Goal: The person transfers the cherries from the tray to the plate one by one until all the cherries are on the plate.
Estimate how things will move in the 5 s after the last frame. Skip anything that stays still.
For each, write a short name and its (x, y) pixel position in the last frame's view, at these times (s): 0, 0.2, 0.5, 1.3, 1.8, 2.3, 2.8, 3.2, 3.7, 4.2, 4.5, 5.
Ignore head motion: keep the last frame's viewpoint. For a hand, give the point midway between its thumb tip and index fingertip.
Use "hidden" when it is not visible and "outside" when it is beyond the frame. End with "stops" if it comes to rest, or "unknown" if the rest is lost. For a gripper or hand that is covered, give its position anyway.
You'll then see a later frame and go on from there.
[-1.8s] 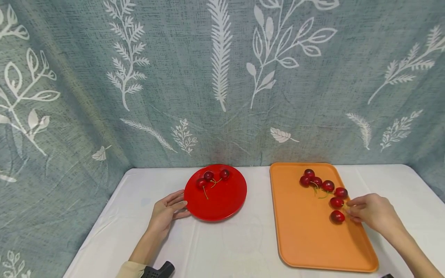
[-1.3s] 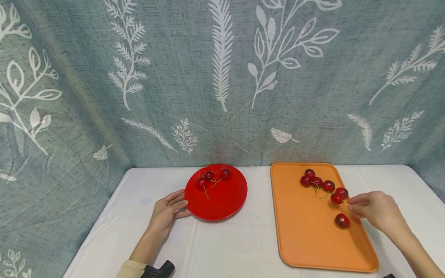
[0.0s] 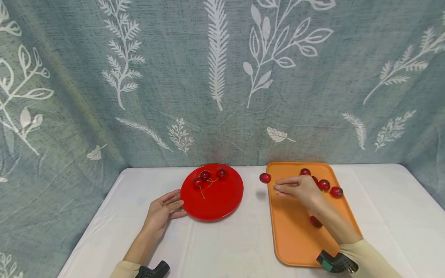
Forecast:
red cherry: (265, 178) (254, 178) (237, 184) (212, 187) (204, 183) stops
right hand: (266, 183) (255, 183) (239, 188) (211, 188) (203, 186) (203, 188) (206, 185) (217, 178) (240, 186) (270, 192) (287, 196) (295, 209)

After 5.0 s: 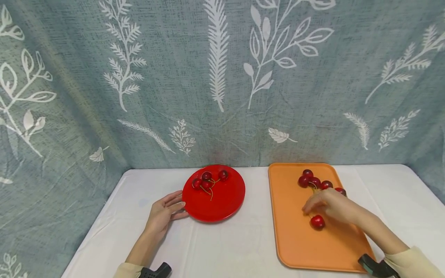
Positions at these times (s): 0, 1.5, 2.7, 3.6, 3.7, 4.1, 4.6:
red cherry: (318, 222) (295, 191) (264, 171) (237, 172) (236, 172) (227, 171) (220, 173)
right hand: (297, 209) (292, 196) (265, 177) (238, 177) (235, 177) (227, 176) (219, 177)

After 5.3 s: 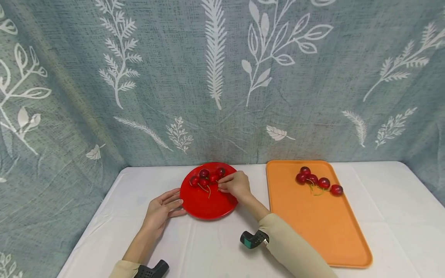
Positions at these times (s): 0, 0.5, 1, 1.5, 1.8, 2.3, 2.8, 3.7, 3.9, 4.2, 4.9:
right hand: (211, 181) (211, 181) (219, 174) (239, 164) (251, 162) (268, 165) (281, 171) (295, 177) (297, 177) (301, 178) (300, 181)

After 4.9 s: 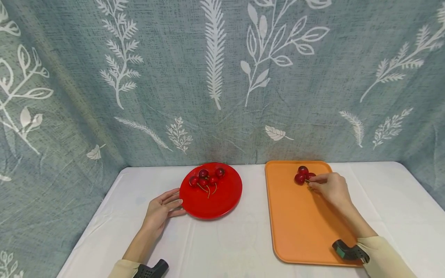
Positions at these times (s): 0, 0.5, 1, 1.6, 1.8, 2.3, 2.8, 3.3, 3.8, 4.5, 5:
dark red cherry: (300, 179) (297, 173) (288, 167) (271, 169) (264, 171) (244, 173) (230, 178) (225, 179) stops
right hand: (298, 181) (295, 176) (287, 172) (271, 174) (263, 176) (245, 178) (230, 180) (223, 181) (221, 181) (230, 176) (246, 172)

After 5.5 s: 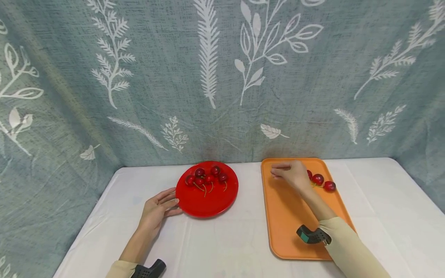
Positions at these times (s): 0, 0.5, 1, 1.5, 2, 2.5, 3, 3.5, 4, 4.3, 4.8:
dark red cherry: (318, 179) (318, 179) (318, 179) (318, 179) (316, 177) (310, 167) (283, 164) (260, 166) (240, 168) (232, 169) (225, 170)
right hand: (262, 168) (281, 175) (297, 187) (305, 186) (304, 184) (299, 175) (274, 171) (252, 173) (234, 174) (227, 172) (220, 173)

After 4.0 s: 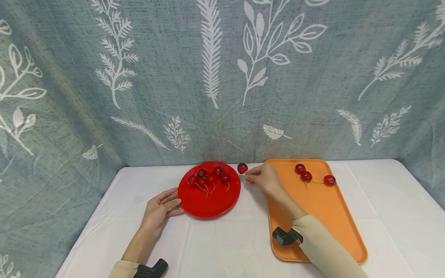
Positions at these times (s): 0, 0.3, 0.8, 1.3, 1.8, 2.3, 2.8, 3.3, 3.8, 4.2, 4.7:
dark red cherry: (242, 168) (234, 169) (228, 171) stops
dark red cherry: (306, 177) (306, 177) (306, 177) (306, 177) (306, 177) (306, 177) (306, 177) (306, 177) (307, 176) (305, 172) (287, 172)
right hand: (236, 174) (229, 172) (222, 174) (225, 174) (246, 171) (266, 171) (290, 169) (294, 181) (295, 182) (293, 178) (278, 176)

